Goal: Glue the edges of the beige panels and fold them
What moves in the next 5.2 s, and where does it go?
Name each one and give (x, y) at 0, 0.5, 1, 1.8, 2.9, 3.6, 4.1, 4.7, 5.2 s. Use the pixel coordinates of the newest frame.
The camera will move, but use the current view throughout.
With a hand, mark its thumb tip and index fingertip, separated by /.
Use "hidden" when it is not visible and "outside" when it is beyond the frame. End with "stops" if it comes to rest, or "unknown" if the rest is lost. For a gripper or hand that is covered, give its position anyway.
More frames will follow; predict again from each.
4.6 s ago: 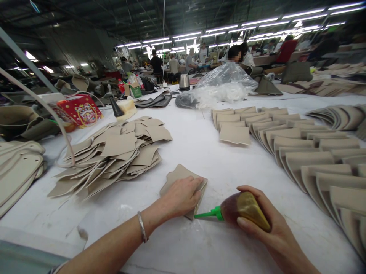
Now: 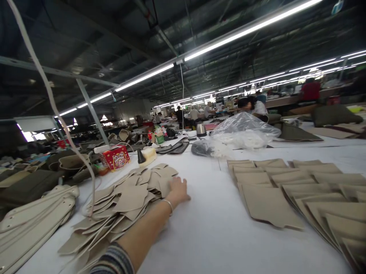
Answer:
beige panel with tab: (169, 185) (189, 211) outside outside outside outside stops
left hand: (191, 199)/(186, 180) (183, 219)/(189, 214) outside/(182, 246) outside outside outside outside outside outside

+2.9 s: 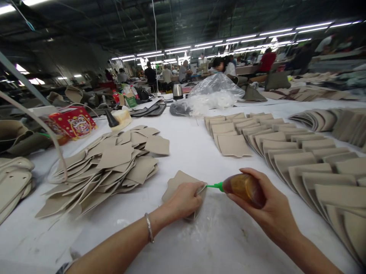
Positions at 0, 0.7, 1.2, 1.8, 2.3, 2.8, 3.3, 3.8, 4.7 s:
glue bottle with green nozzle: (243, 189) (245, 188) (246, 186) (244, 197) (241, 211) (244, 206) (242, 214) (245, 201) (248, 198)
right hand: (232, 192)/(241, 172) (234, 189)/(242, 173) (236, 188)/(243, 174) (235, 199)/(239, 183) (236, 209)/(237, 190) (238, 210)/(241, 190) (239, 210)/(240, 192) (240, 200)/(242, 183) (249, 192)/(243, 181)

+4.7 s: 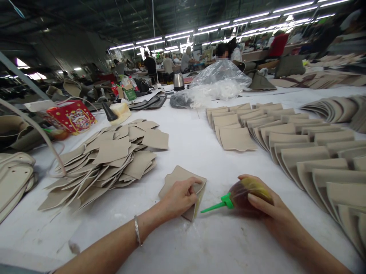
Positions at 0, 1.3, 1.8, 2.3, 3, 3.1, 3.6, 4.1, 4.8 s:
glue bottle with green nozzle: (249, 196) hidden hidden (315, 182) (312, 183) (310, 184) (298, 186) (261, 194) (242, 189)
beige panel with tab: (183, 190) (238, 140) stops
beige panel with tab: (156, 139) (156, 139) (152, 137) (200, 186) (207, 205) (205, 200) (182, 188) stops
left hand: (193, 195)/(203, 186) (238, 152)/(237, 159) (163, 149)/(166, 142) (215, 190)/(219, 185) (225, 229)/(221, 209) (223, 227)/(221, 209) (190, 194)/(197, 182) (193, 192)/(204, 183) (195, 193)/(201, 188)

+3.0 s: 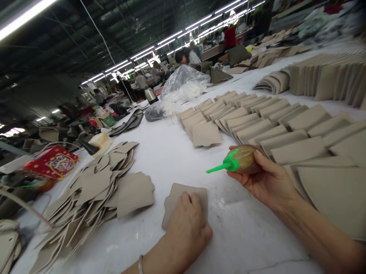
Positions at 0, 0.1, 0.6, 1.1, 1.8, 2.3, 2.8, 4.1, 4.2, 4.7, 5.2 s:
glue bottle with green nozzle: (243, 160) (241, 161) (235, 166) (212, 182) (197, 183) (200, 186) (204, 189) (206, 203) (207, 200) (206, 208) (208, 199)
beige panel with tab: (185, 206) (183, 203) (162, 198) stops
left hand: (202, 223)/(199, 206) (199, 222)/(199, 206) (169, 202)/(176, 188) (170, 199)/(179, 187) (173, 199)/(179, 192) (174, 200)/(179, 193) (173, 202)/(180, 191) stops
right hand: (249, 152)/(241, 148) (248, 153)/(240, 149) (240, 160)/(232, 151) (204, 186)/(211, 162) (192, 188)/(194, 168) (195, 189)/(195, 172) (198, 189)/(199, 172) (201, 206)/(203, 186) (201, 206)/(204, 186) (203, 210)/(203, 188) (205, 203)/(205, 182)

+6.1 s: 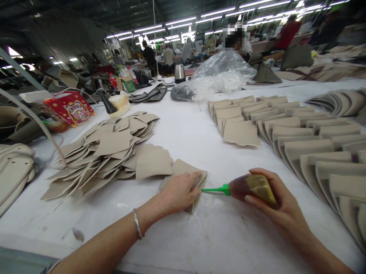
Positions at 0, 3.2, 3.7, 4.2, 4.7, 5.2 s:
glue bottle with green nozzle: (252, 190) hidden (315, 184) (289, 191) (259, 190) (258, 184)
beige panel with tab: (184, 181) (243, 138) stops
beige panel with tab: (153, 161) (190, 195) (191, 190) (189, 189) (188, 188) (186, 189)
left hand: (195, 188)/(202, 177) (176, 187)/(179, 176) (208, 201)/(203, 190) (202, 187)/(210, 182) (200, 188)/(213, 187) (202, 190)/(213, 186)

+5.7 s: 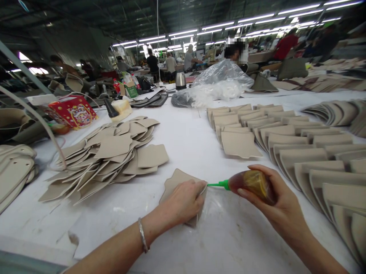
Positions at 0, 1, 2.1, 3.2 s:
glue bottle with green nozzle: (250, 186) (249, 206) (253, 212) (252, 199)
right hand: (241, 189)/(250, 170) (241, 206)/(244, 186) (246, 215)/(247, 192) (246, 198)/(250, 180)

